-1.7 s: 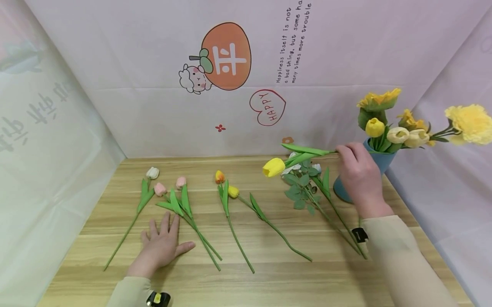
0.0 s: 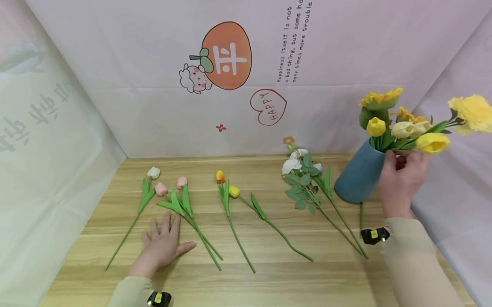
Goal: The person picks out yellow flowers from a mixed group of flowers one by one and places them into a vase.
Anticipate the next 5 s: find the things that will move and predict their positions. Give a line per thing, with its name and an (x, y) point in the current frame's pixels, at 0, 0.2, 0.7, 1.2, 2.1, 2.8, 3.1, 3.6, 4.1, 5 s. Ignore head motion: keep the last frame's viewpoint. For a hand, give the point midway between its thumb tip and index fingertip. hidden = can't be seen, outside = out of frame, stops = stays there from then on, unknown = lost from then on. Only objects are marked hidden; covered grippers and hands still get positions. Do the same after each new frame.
yellow tulip: (419, 143) (438, 144) (389, 139) stops
yellow tulip: (267, 219) (267, 219) (267, 219) (267, 219) (267, 219) (267, 219) (266, 218) (267, 210) (278, 179) (307, 156)
right hand: (401, 151) (404, 154) (393, 173) (356, 186) (294, 201) (272, 221) (273, 220) (279, 209) (295, 178) (327, 154)

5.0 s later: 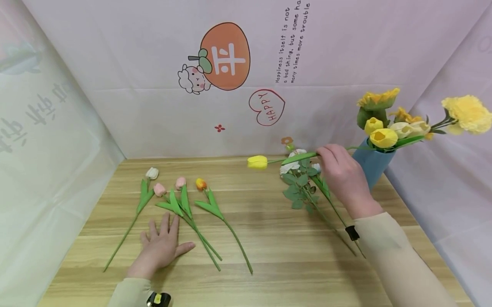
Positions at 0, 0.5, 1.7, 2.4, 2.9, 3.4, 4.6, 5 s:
yellow tulip: (305, 156) (320, 144) (397, 130) (423, 132) (418, 134) stops
right hand: (325, 154) (343, 145) (397, 139) (405, 147) (395, 169) (348, 181) (259, 206) (242, 220)

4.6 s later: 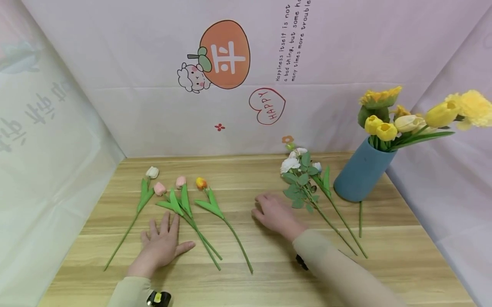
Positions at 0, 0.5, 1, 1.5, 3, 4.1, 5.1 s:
orange-yellow tulip: (224, 218) (224, 218) (230, 213) (238, 212) (283, 170) (322, 152) (374, 137)
right hand: (259, 205) (242, 219) (242, 217) (255, 211) (311, 167) (355, 150) (392, 142)

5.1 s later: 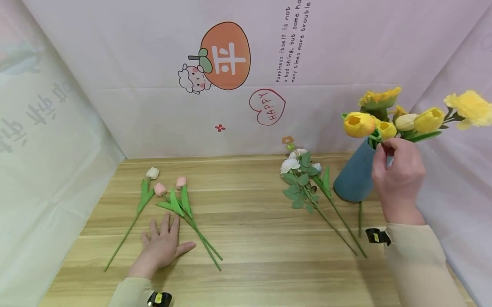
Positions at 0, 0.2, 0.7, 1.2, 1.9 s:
orange-yellow tulip: (374, 137) (352, 139) (364, 133) (393, 144) hidden

